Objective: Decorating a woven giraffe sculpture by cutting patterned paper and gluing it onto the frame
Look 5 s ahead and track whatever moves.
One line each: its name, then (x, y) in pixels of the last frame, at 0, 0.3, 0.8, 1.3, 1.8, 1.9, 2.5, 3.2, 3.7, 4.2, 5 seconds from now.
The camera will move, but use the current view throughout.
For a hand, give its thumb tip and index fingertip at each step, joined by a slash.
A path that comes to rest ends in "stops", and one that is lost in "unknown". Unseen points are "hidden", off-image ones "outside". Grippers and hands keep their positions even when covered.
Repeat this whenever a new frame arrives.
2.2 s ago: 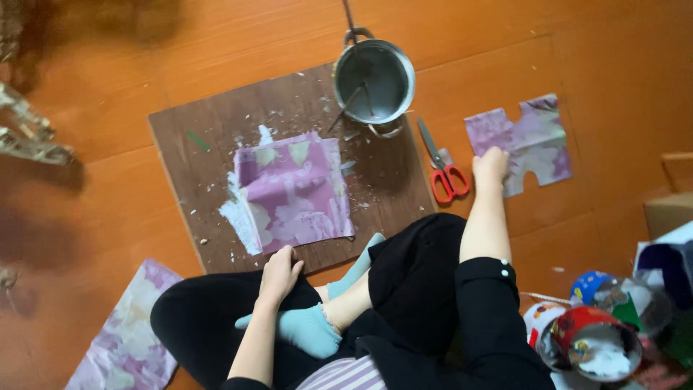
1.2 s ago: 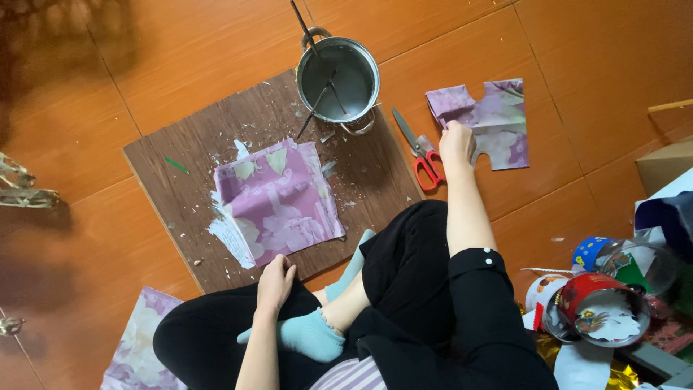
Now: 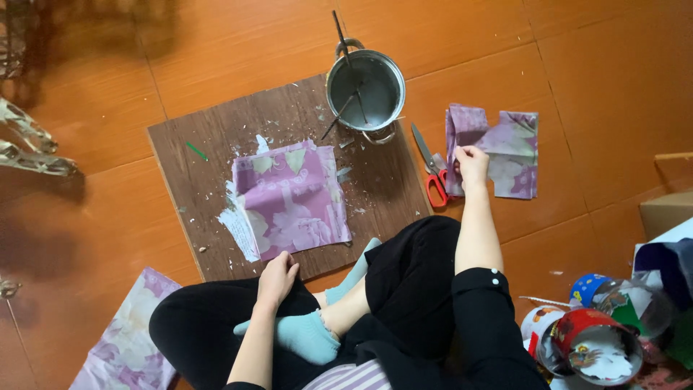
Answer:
notched purple floral paper piece: (496, 149) (487, 134) (328, 219) (309, 222) (303, 210) (303, 209) (298, 208) (285, 225) (290, 227) stops
pair of dark glue chopsticks: (349, 87) (349, 87) (349, 87) (349, 83) (358, 99) (368, 100) (376, 117) (368, 159) (349, 175) (303, 209) (345, 275)
left hand: (298, 267)/(292, 268) (297, 262)/(291, 264) (299, 251)/(296, 227) (272, 240)/(272, 234) (275, 228)/(273, 224) (278, 231)/(271, 224) (270, 233)/(266, 226) (260, 245)/(246, 229) (308, 257)/(303, 236) (310, 257)/(305, 235) (311, 251)/(309, 234)
right hand: (457, 148)/(456, 149) (470, 138)/(467, 140) (306, 255)/(311, 248) (343, 48)/(367, 34) (321, 125)/(349, 136) (354, 138)/(370, 131) (389, 125)/(393, 126) (385, 183)/(381, 174) (380, 211)/(369, 198) (340, 234)/(323, 211) (384, 308)/(368, 280)

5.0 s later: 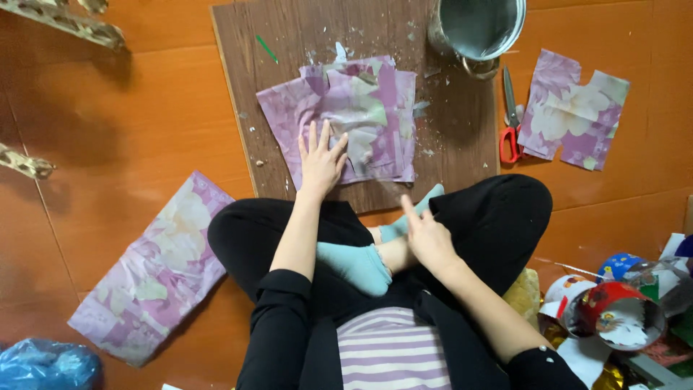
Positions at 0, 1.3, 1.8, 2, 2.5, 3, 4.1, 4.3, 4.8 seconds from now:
notched purple floral paper piece: (334, 125) (330, 120) (334, 111) (339, 111) (349, 109) (346, 103) (342, 98) stops
pair of dark glue chopsticks: (388, 184) (474, 23) (450, 69) (431, 73) (314, 121) (330, 103) (350, 124) (373, 103) (400, 90)
left hand: (346, 156)/(347, 137) (313, 130)/(317, 118) (308, 137)/(295, 126) (318, 141)/(306, 130) (313, 140)/(315, 140) (305, 134)/(307, 133) (305, 133)/(302, 133) stops
right hand: (412, 226)/(403, 196) (477, 68)/(480, 55) (452, 112)/(444, 101) (436, 117)/(427, 107) (351, 149)/(330, 123) (359, 149)/(347, 122) (383, 146)/(376, 130) (396, 138)/(390, 117) (411, 122)/(412, 102)

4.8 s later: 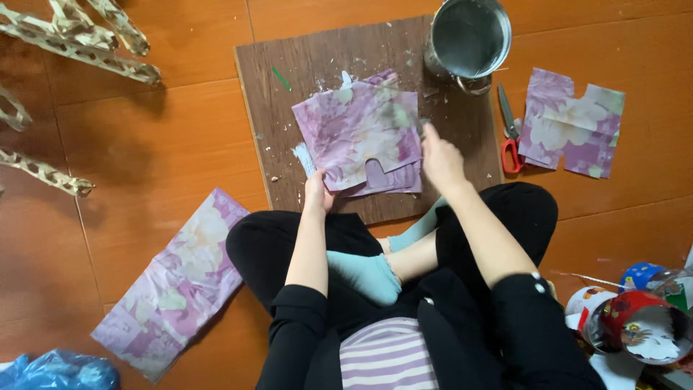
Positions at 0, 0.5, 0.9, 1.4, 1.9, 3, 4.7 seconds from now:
notched purple floral paper piece: (358, 132) (358, 138) (352, 136) (343, 139) (341, 145) (326, 143) (326, 143)
pair of dark glue chopsticks: (412, 117) (360, 175) (374, 185) (458, 64) (450, 67) stops
woven bamboo giraffe frame: (97, 17) (97, 17) (97, 17) (97, 17) (97, 17) outside (147, 153)
left hand: (326, 166)/(325, 167) (328, 174)/(327, 171) (321, 171)/(324, 172) (331, 170)/(326, 165) (311, 175)/(312, 174) outside (139, 178)/(31, 156)
right hand: (424, 143)/(424, 126) (400, 207)/(383, 187) (407, 209)/(384, 186) (469, 100)/(471, 68) (357, 208)/(360, 207) (368, 220)/(365, 217) (341, 211)/(338, 205)

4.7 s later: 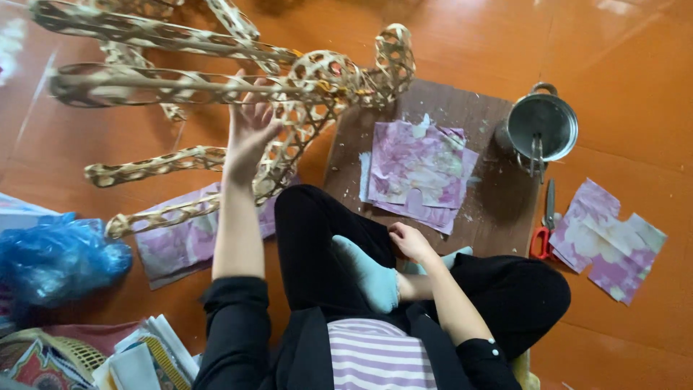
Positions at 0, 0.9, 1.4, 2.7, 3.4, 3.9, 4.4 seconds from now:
notched purple floral paper piece: (417, 166) (417, 170) (414, 171) (512, 121) (424, 126) (414, 139) (419, 142)
woven bamboo giraffe frame: (298, 114) (322, 84) (320, 89) (367, 140) (354, 142) stops
left hand: (287, 125)/(243, 79) (300, 129)/(293, 117) (307, 129)/(296, 117) (392, 194)/(394, 165) (379, 130)/(379, 127) (369, 142)/(367, 132) (372, 129)/(373, 124)
right hand: (390, 236)/(388, 231) (384, 139)/(388, 136) (387, 148)/(387, 143) (463, 193)/(465, 181) (407, 184)/(406, 181) (429, 157)/(417, 153) (454, 117)/(458, 118)

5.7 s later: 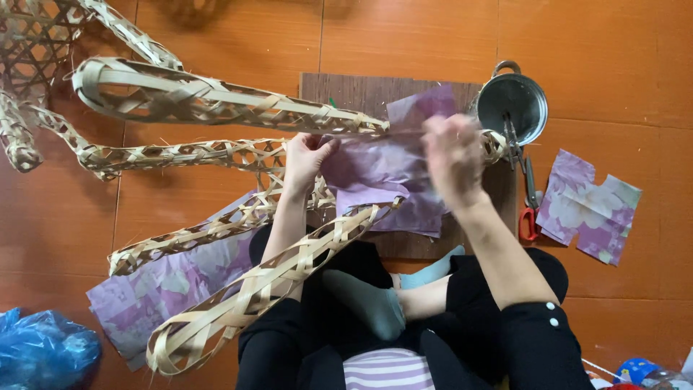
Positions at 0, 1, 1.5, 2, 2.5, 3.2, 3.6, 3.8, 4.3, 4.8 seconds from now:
notched purple floral paper piece: (388, 163) (368, 177) (368, 176) (370, 172) (351, 146) (352, 143) (366, 148) (368, 155) (358, 159) (368, 135)
woven bamboo giraffe frame: (319, 173) (325, 179) (325, 175) (323, 177) (308, 162) (311, 164) (315, 163) (308, 169) (302, 166) (323, 164)
left hand: (340, 140)/(331, 138) (335, 142)/(328, 109) (352, 127)/(360, 112) (361, 154)/(352, 133) (315, 196)/(316, 192) (339, 190)/(335, 176) (349, 153)/(344, 126) (365, 146)/(372, 132) (352, 127)/(352, 139) (336, 175)/(372, 139)
right hand: (423, 133)/(427, 125) (381, 195)/(379, 149) (380, 195)/(379, 151) (375, 192)/(377, 141) (363, 175)/(366, 118) (366, 178)/(368, 122) (373, 175)/(372, 129) (374, 179)/(369, 136) (372, 172)/(372, 126) (393, 115)/(406, 76)

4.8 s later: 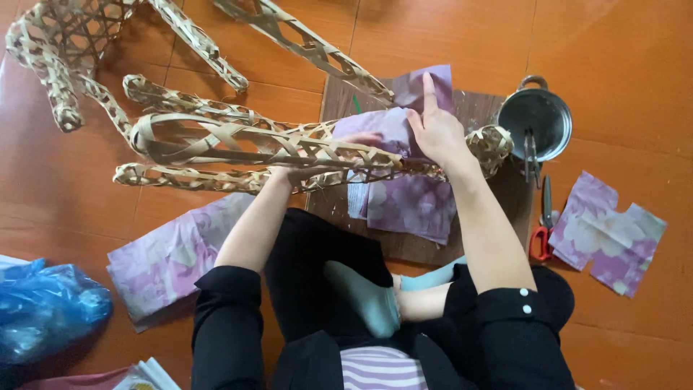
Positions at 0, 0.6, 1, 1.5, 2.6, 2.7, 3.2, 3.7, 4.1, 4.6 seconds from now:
notched purple floral paper piece: (384, 128) (391, 136) (383, 138) (382, 138) (417, 180) (420, 179) (408, 182) (413, 189) (409, 179) (386, 200)
woven bamboo giraffe frame: (336, 149) (335, 158) (326, 158) (331, 156) (369, 173) (370, 172) (367, 171) (364, 169) (357, 168) (360, 204)
left hand: (346, 161)/(387, 132) (382, 182)/(388, 161) (398, 192)/(389, 165) (390, 203)/(395, 193) (412, 173)/(398, 161) (415, 170)/(406, 160) (413, 171)/(416, 156) (412, 168)/(423, 134) (394, 153)/(406, 133) (342, 198)/(372, 129)
right hand: (411, 111)/(429, 73) (411, 110)/(428, 75) (408, 112)/(421, 78) (409, 112)/(420, 79) (441, 145)/(441, 154) (440, 146)/(438, 158) (410, 191)/(417, 151) (437, 145)/(404, 143) (463, 153)/(454, 146) (406, 256)/(427, 228)

